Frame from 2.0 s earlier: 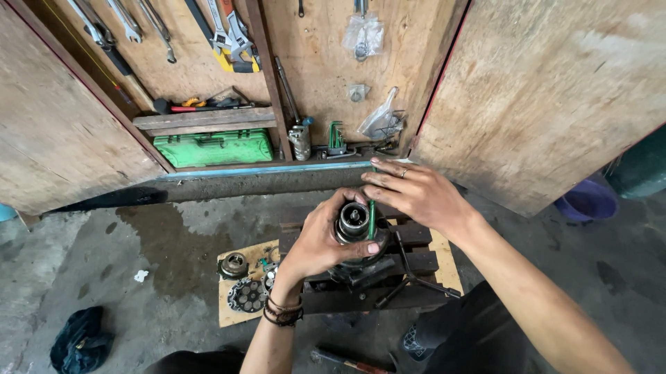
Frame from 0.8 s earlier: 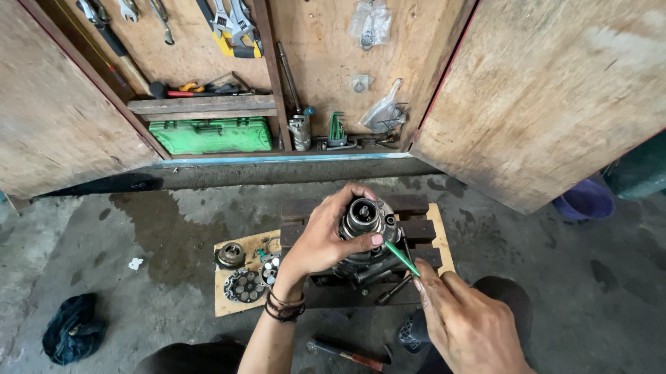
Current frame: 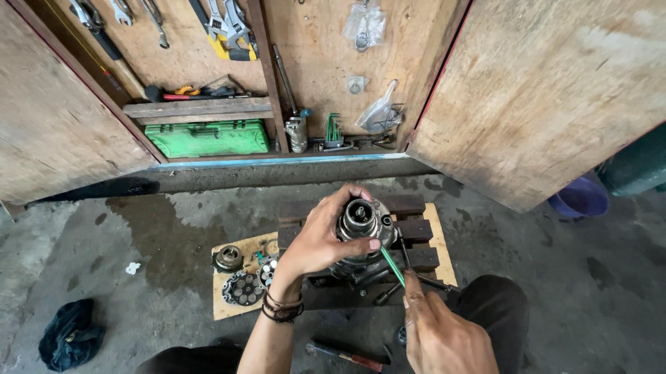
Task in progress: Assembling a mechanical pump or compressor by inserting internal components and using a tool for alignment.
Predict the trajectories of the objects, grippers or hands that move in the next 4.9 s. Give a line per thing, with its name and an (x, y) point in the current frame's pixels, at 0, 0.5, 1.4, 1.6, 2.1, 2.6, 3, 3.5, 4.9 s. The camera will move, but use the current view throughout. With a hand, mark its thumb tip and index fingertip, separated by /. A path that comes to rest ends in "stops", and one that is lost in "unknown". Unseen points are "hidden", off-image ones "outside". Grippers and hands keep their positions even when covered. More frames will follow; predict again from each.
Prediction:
long green hex key: (394, 269) (389, 271) (375, 276) (370, 275) (411, 264) (379, 211) (378, 210) (378, 208) (394, 266)
right hand: (415, 310)/(411, 272) (404, 314)/(407, 279) (364, 337)/(365, 305) (356, 339)/(358, 314) (445, 296)/(421, 257) (394, 188)/(376, 186) (387, 181)/(371, 179) (382, 184)/(371, 177) (411, 298)/(415, 274)

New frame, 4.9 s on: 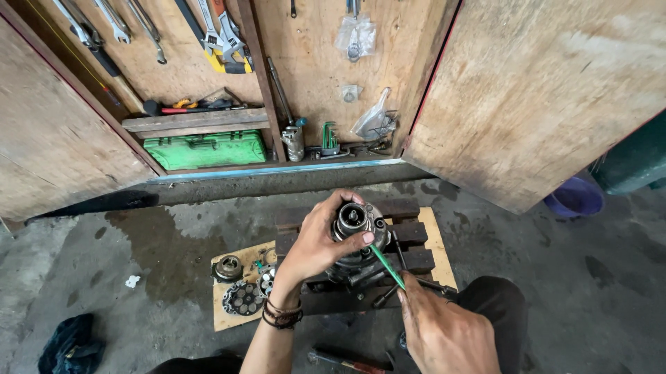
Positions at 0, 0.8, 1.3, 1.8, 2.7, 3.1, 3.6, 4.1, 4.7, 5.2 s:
long green hex key: (389, 268) (366, 282) (404, 230) (369, 214) (374, 213) (407, 247) (397, 268) (388, 276) (375, 274) (379, 276)
right hand: (407, 299)/(411, 275) (361, 345)/(357, 320) (438, 226)/(424, 214) (369, 185)/(360, 181) (388, 190)/(378, 184) (451, 256)/(441, 239) (428, 300)/(426, 285) (411, 313)/(415, 300) (386, 333)/(385, 278) (372, 330)/(369, 279)

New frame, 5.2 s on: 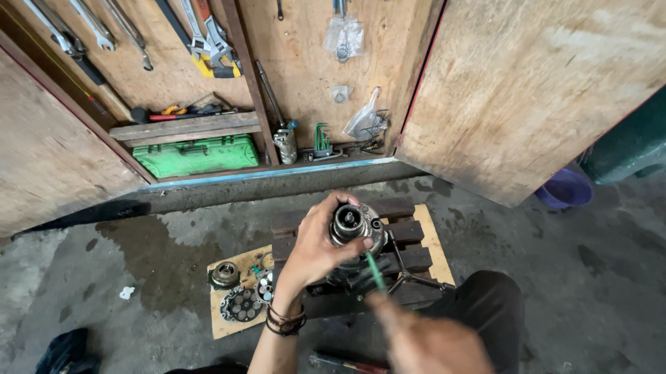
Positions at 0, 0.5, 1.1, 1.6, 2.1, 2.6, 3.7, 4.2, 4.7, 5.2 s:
long green hex key: (377, 275) (376, 209) (365, 212) (382, 218) (407, 251) (397, 271) (376, 282) (377, 276) (378, 210) (366, 214)
right hand: (371, 329)/(366, 278) (394, 188)/(379, 182) (366, 180)/(357, 174) (402, 191)/(388, 185) (455, 274)/(443, 256) (428, 310)/(426, 293) (386, 328)/(398, 303) (395, 339)/(390, 290) (392, 188)/(380, 183) (364, 183)/(353, 176)

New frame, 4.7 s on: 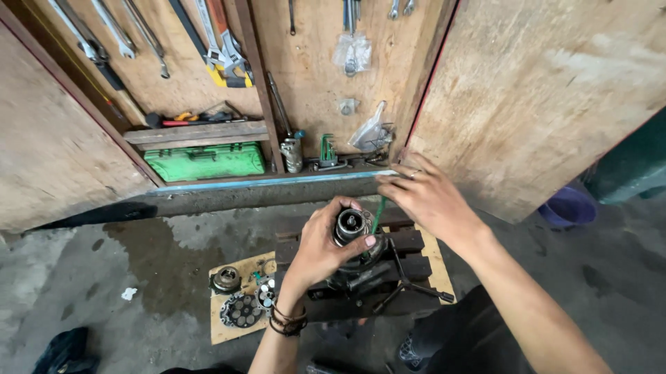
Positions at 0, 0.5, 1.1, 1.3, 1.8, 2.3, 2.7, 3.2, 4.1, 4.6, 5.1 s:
long green hex key: (379, 214) (367, 217) (386, 221) (405, 243) (395, 278) (397, 271) (375, 216) (367, 217) (401, 245) (400, 268) (396, 272)
left hand: (374, 247)/(359, 211) (376, 254)/(360, 213) (373, 247)/(359, 213) (369, 243)/(358, 213) (373, 248)/(358, 212) (372, 247)/(358, 212) (373, 246)/(358, 210) (375, 248)/(359, 211) (365, 241)/(356, 212) (372, 246)/(358, 211) (358, 255)/(375, 241)
right hand: (393, 193)/(381, 188) (366, 188)/(356, 181) (408, 205)/(399, 198) (440, 244)/(432, 231) (427, 311)/(424, 293) (437, 298)/(433, 279) (393, 197)/(378, 192) (367, 193)/(350, 184) (440, 250)/(433, 236) (437, 304)/(431, 282) (426, 309)/(424, 288)

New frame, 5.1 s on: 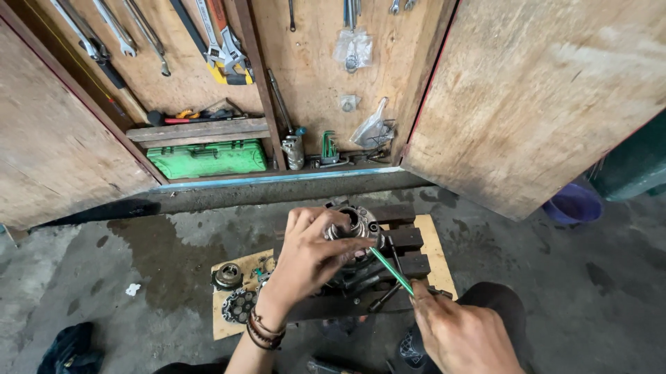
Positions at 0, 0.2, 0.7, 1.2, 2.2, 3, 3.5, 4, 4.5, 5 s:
long green hex key: (393, 271) (390, 272) (382, 278) (379, 283) (395, 259) (384, 265) (389, 246) (370, 219) (395, 251) (386, 269)
left hand: (354, 254)/(372, 240) (356, 251)/(374, 240) (353, 256)/(366, 242) (350, 257)/(366, 244) (361, 256)/(367, 242) (361, 265)/(356, 250) (364, 264)/(356, 251) (366, 264)/(358, 252) (364, 264)/(359, 250) (361, 257)/(363, 242)
right hand: (423, 309)/(422, 287) (419, 310)/(419, 286) (404, 319)/(411, 294) (411, 341)/(400, 291) (425, 275)/(420, 265) (406, 292)/(408, 292) (423, 253)/(414, 238) (384, 191)/(372, 184) (434, 273)/(418, 258) (413, 302)/(412, 282)

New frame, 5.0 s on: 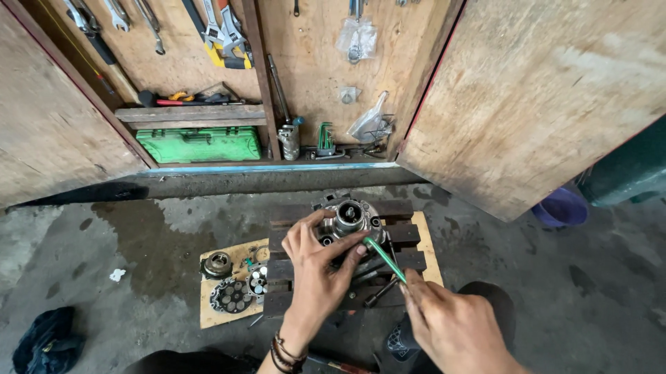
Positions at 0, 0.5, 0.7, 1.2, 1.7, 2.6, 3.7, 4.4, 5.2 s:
long green hex key: (388, 261) (381, 263) (380, 265) (373, 271) (402, 248) (398, 274) (394, 228) (402, 248) (383, 278)
right hand: (415, 294)/(415, 274) (398, 300)/(403, 277) (398, 308)/(403, 278) (382, 338)/(383, 274) (446, 274)/(441, 244) (427, 317)/(424, 288) (434, 221)/(425, 218) (444, 268)/(431, 252) (400, 326)/(402, 297)

